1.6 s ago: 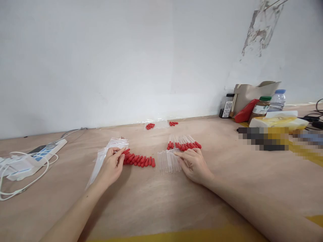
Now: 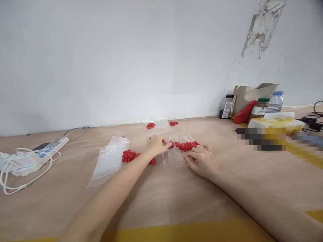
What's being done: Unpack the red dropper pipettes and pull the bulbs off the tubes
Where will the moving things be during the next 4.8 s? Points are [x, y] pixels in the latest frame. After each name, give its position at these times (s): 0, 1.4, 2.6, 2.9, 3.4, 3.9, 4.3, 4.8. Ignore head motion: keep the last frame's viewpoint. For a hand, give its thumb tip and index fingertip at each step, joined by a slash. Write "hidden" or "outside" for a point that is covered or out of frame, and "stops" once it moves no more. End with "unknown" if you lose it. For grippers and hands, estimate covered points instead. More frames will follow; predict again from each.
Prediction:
red rubber bulb: [170, 145] [160, 166] [144, 154] [127, 145] [128, 154] hidden hidden hidden
clear dropper tube: [171, 138] [169, 167] [178, 155] [179, 148] [173, 157] hidden hidden hidden
red rubber bulb: [173, 145] [173, 145] [173, 145] [173, 145] [173, 145] [173, 145] [170, 145] [157, 165]
clear dropper tube: hidden [169, 138] [169, 138] [169, 138] [169, 138] [169, 138] [170, 138] [169, 165]
left hand: [171, 144]/[165, 146] [161, 168]/[162, 164] [141, 156]/[145, 154] [125, 148]/[126, 143] [136, 153]/[135, 153] [157, 149]/[155, 152] [170, 144]/[166, 145] [153, 167]/[153, 170]
right hand: [186, 154]/[187, 158] [171, 168]/[168, 166] [183, 158]/[179, 157] [183, 151]/[178, 150] [173, 156]/[173, 157] [183, 149]/[180, 152] [184, 154]/[182, 155] [173, 166]/[170, 157]

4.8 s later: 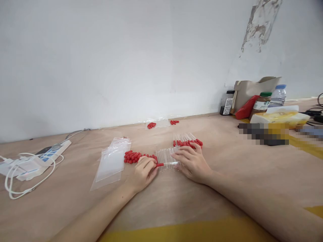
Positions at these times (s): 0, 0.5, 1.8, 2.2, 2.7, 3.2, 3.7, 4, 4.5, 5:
red rubber bulb: [159, 165] [159, 172] [125, 150] [123, 153] [121, 155] [121, 155] hidden hidden hidden hidden
clear dropper tube: [171, 164] [167, 172] [171, 157] [169, 158] hidden hidden hidden hidden hidden hidden
red rubber bulb: [175, 143] [175, 143] [175, 143] [175, 143] [176, 150] [177, 156] [178, 164] [175, 169] [178, 170] [191, 152]
clear dropper tube: [174, 136] [174, 136] [174, 136] [174, 136] [174, 136] [170, 133] [162, 168] [167, 170] [167, 173] [154, 154]
left hand: [156, 167]/[156, 170] [161, 173]/[160, 172] [131, 150]/[129, 151] [128, 149]/[128, 152] [124, 149]/[125, 152] [124, 151]/[123, 153] [134, 152]/[135, 151] [165, 173]/[167, 171] [158, 174]/[161, 173] [154, 160]/[160, 158]
right hand: [176, 165]/[172, 156] [172, 170]/[170, 170] [172, 155]/[173, 157] [167, 157]/[169, 154] [175, 141]/[176, 141] [173, 136]/[174, 137] [179, 164]/[178, 162] [176, 169]/[175, 169] [183, 165]/[181, 167] [194, 153]/[189, 154]

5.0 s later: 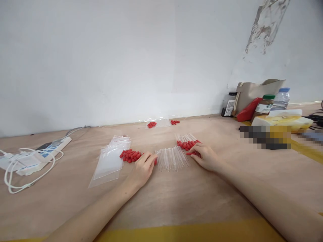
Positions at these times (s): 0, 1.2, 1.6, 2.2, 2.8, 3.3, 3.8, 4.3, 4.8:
red rubber bulb: hidden [201, 139] [200, 137] [182, 157] [176, 169] [180, 168] [195, 150] [188, 152] [188, 152]
clear dropper tube: hidden [196, 135] [195, 134] [169, 156] [168, 169] [171, 169] [153, 150] [156, 158] hidden
left hand: [153, 160]/[159, 158] [167, 170]/[170, 159] [166, 171]/[168, 158] [162, 164]/[163, 150] [163, 169]/[165, 170] [164, 170]/[167, 170] [149, 156]/[154, 152] [158, 162]/[161, 161] [160, 171]/[161, 160]
right hand: [193, 154]/[189, 155] [200, 139]/[202, 140] [196, 142]/[199, 143] [183, 157]/[179, 156] [178, 168]/[179, 169] [183, 168]/[182, 170] [196, 152]/[192, 151] [192, 154]/[188, 154] [192, 153]/[191, 153]

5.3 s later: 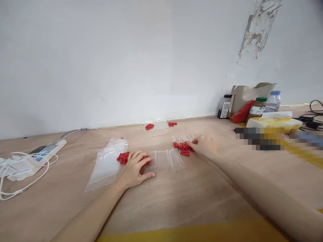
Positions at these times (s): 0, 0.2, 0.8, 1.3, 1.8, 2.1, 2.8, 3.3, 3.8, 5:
red rubber bulb: [195, 142] [194, 140] [172, 163] [172, 170] [191, 149] [185, 155] hidden hidden hidden hidden
clear dropper tube: [191, 137] [189, 137] [162, 166] [165, 170] [150, 150] [150, 153] [153, 161] hidden hidden hidden
red rubber bulb: hidden hidden hidden hidden hidden hidden hidden [197, 144] [198, 137] [185, 158]
clear dropper tube: hidden hidden hidden hidden hidden hidden hidden [193, 138] [194, 134] [152, 163]
left hand: [154, 174]/[154, 159] [154, 174]/[152, 155] [160, 168]/[162, 164] [161, 172]/[162, 173] [145, 157]/[150, 150] [146, 156]/[152, 154] [159, 167]/[157, 159] [155, 177]/[155, 158] [159, 172]/[156, 154] [149, 166]/[153, 164]
right hand: [189, 142]/[193, 147] [190, 141]/[192, 146] [177, 163]/[175, 163] [174, 170]/[174, 170] [193, 151]/[189, 149] [189, 156]/[188, 158] [188, 150]/[186, 147] [199, 142]/[201, 145] [198, 138]/[199, 142] [186, 160]/[183, 160]

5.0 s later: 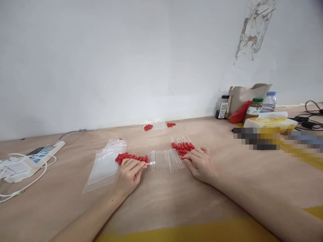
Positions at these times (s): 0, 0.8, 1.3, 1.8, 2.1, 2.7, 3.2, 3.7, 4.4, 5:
clear dropper tube: [150, 163] [149, 157] [149, 159] hidden hidden hidden hidden hidden hidden hidden
red rubber bulb: hidden hidden hidden [191, 145] [192, 143] [170, 165] [171, 171] [191, 147] [183, 155] [184, 157]
clear dropper tube: hidden hidden hidden [187, 138] [187, 138] [159, 164] [163, 172] [146, 151] [155, 159] hidden
left hand: [147, 166]/[151, 165] [149, 163]/[153, 161] [153, 172]/[155, 160] [154, 172]/[155, 163] [154, 172]/[155, 163] [154, 165]/[158, 159] [159, 172]/[160, 172] [141, 158]/[146, 151] [160, 163]/[163, 163] [163, 172]/[163, 164]
right hand: [183, 160]/[181, 160] [186, 157]/[186, 157] [188, 152]/[187, 152] [190, 144]/[192, 145] [190, 144]/[189, 144] [176, 164]/[172, 163] [171, 172]/[172, 171] [191, 150]/[187, 147] [185, 155]/[183, 155] [195, 144]/[195, 145]

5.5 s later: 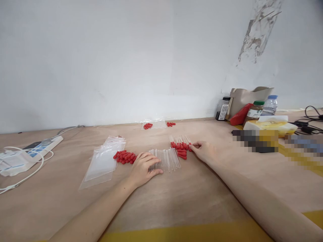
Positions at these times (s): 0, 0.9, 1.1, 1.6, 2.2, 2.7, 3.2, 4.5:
red rubber bulb: [192, 147] [170, 166] [171, 170] [193, 149] [184, 156] [183, 158] [183, 158] hidden
clear dropper tube: [188, 140] [164, 167] [165, 170] [150, 148] [153, 156] [154, 159] hidden hidden
clear dropper tube: hidden hidden hidden hidden hidden [189, 140] [188, 141] [157, 161]
left hand: [163, 172]/[161, 161] [161, 168]/[163, 167] [162, 170]/[163, 170] [147, 155]/[152, 149] [154, 157]/[157, 154] [160, 166]/[160, 155] [161, 172]/[160, 158] [152, 163]/[157, 162]
right hand: [190, 145]/[192, 147] [172, 167]/[171, 165] [173, 170]/[172, 170] [195, 151]/[190, 149] [189, 154]/[190, 157] [196, 145]/[197, 146] [191, 145]/[195, 151] [191, 150]/[188, 151]

